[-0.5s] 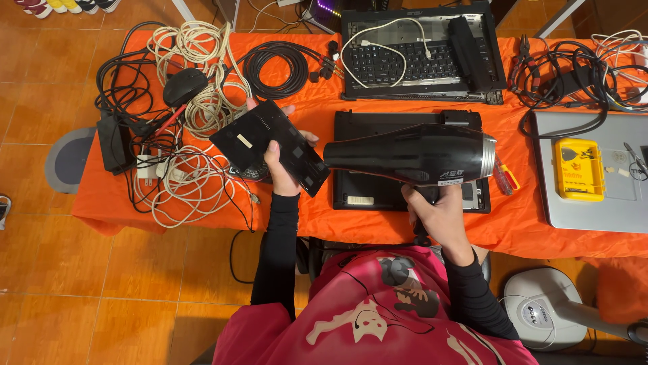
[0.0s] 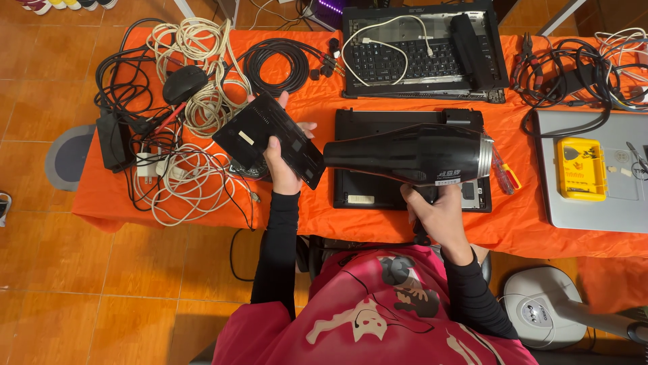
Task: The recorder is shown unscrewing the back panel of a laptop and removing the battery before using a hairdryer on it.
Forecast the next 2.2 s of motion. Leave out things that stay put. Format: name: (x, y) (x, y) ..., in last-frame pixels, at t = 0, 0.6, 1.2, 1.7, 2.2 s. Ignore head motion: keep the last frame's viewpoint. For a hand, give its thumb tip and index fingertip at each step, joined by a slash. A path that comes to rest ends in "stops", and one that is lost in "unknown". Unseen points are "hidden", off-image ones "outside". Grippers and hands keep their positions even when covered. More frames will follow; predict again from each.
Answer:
left hand: (270, 137)/(283, 97) (270, 139)/(289, 109) (271, 139)/(302, 127) (271, 136)/(281, 97) (272, 137)/(282, 99)

